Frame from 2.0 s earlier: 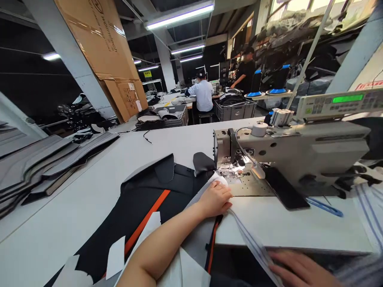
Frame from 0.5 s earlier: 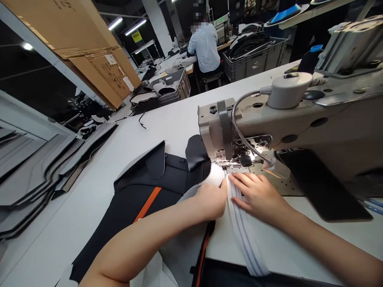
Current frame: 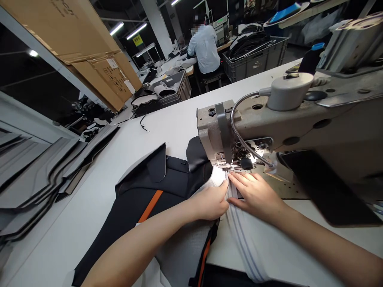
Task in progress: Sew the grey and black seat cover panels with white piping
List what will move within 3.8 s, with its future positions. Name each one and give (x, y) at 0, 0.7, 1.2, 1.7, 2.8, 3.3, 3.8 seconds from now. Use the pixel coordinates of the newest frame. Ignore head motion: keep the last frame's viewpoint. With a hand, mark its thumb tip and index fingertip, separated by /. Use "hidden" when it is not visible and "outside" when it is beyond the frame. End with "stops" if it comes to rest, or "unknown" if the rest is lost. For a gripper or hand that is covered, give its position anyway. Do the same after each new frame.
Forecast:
grey and black seat cover with orange stripe: (156, 222) (158, 224) (159, 224) (163, 224) (169, 225) (171, 222) (174, 215)
white piping strip with blue stripes: (243, 233) (244, 232) (248, 231) (252, 236) (259, 243) (255, 239) (263, 237)
left hand: (224, 202)/(227, 179) (227, 207)/(226, 180) (229, 201)/(225, 178) (240, 220)/(239, 200) (231, 232)/(230, 205) (231, 218)/(230, 195) (233, 208)/(228, 182)
right hand: (229, 195)/(228, 176) (236, 188)/(226, 177) (234, 184)/(226, 175) (237, 180)/(233, 178) (236, 189)/(241, 197) (232, 188)/(224, 181) (233, 184)/(229, 181)

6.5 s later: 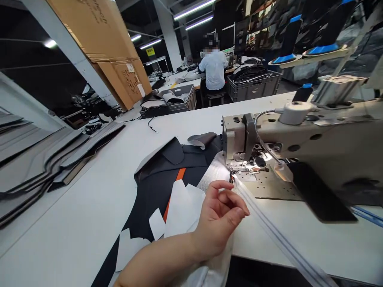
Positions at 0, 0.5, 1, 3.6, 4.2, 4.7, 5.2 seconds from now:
grey and black seat cover with orange stripe: (174, 203) (174, 203) (174, 203) hidden hidden (180, 207) (183, 200)
white piping strip with blue stripes: hidden hidden (253, 206) hidden hidden (276, 232) (273, 226)
left hand: (248, 213)/(233, 191) (245, 210)/(228, 193) (238, 197)/(223, 182) unknown

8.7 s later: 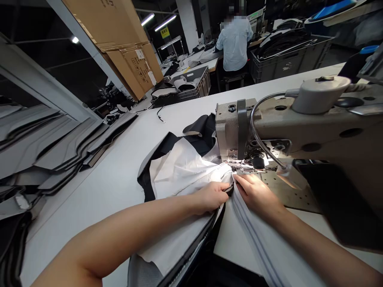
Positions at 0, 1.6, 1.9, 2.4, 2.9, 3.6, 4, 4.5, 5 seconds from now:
grey and black seat cover with orange stripe: hidden (180, 191) (179, 188) (185, 186) (184, 186) (184, 187) (184, 185) (187, 183) (187, 183)
white piping strip with blue stripes: (259, 239) (260, 239) (252, 235) (256, 233) (254, 238) (252, 233) (254, 234) (257, 229) (256, 230)
right hand: (238, 183)/(233, 177) (242, 187)/(236, 187) (238, 184)/(232, 178) (245, 181)/(240, 180) (244, 180)/(238, 179) (233, 180)/(232, 178) (235, 180)/(231, 179) (237, 177)/(235, 177) (236, 176)/(235, 178)

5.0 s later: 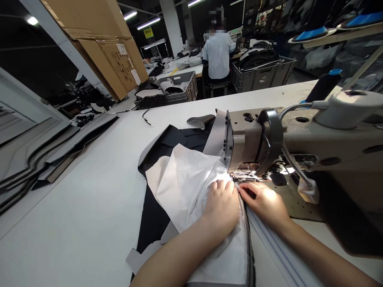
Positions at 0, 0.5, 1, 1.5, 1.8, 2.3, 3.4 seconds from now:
grey and black seat cover with orange stripe: (187, 199) (186, 199) (186, 189) (185, 194) (188, 196) (164, 225) (156, 228)
white piping strip with blue stripes: (272, 251) (276, 253) (272, 244) (278, 256) (288, 265) (277, 281) (227, 275)
left hand: (234, 197)/(234, 192) (232, 196)/(232, 192) (232, 193)/(232, 188) (233, 193)/(233, 191) (229, 183)/(228, 187) (208, 238)/(212, 220) (210, 207)/(212, 207)
right hand: (241, 188)/(239, 189) (243, 195)/(234, 189) (246, 191)/(238, 185) (247, 193)/(240, 186) (249, 194)/(243, 189) (248, 229)/(240, 228) (252, 224)/(247, 210)

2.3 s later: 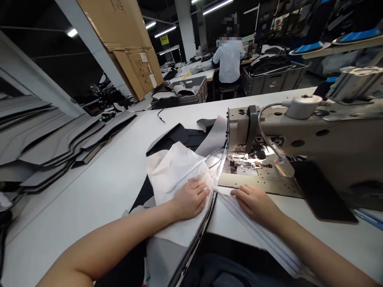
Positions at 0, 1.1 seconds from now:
white piping strip with blue stripes: (257, 230) (220, 216)
left hand: (209, 200)/(213, 190) (211, 177)/(213, 177)
right hand: (240, 197)/(234, 198) (243, 195)/(241, 187)

